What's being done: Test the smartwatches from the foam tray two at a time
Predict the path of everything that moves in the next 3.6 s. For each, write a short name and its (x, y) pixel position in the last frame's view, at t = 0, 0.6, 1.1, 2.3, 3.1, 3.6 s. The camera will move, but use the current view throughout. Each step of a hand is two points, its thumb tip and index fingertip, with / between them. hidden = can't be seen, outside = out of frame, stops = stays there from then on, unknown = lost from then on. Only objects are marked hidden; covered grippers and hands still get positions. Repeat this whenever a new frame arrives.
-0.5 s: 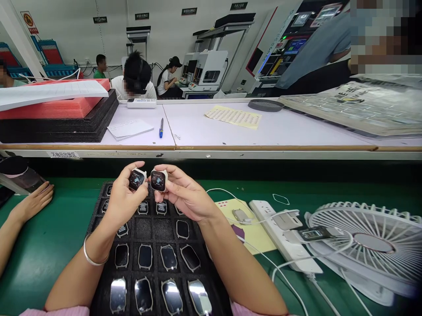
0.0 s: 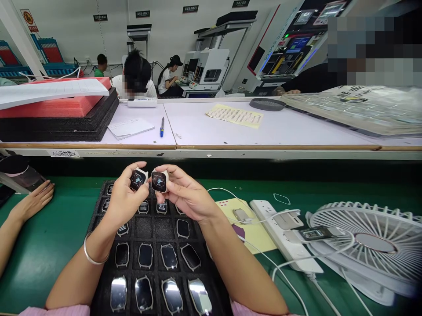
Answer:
white-cased square smartwatch: (138, 179) (139, 177) (146, 175) (147, 178) (151, 180) (151, 181)
white-cased square smartwatch: (160, 181) (159, 175) (167, 174) stops
left hand: (149, 184)/(145, 164) (152, 182)/(145, 162) (146, 175)/(146, 162) (152, 181)/(148, 169) (148, 174)/(151, 171) (151, 181)/(152, 171)
right hand: (164, 182)/(157, 171) (164, 176)/(156, 164) (165, 178)/(162, 164) (163, 185)/(160, 166) (167, 172)/(162, 166) (164, 177)/(162, 166)

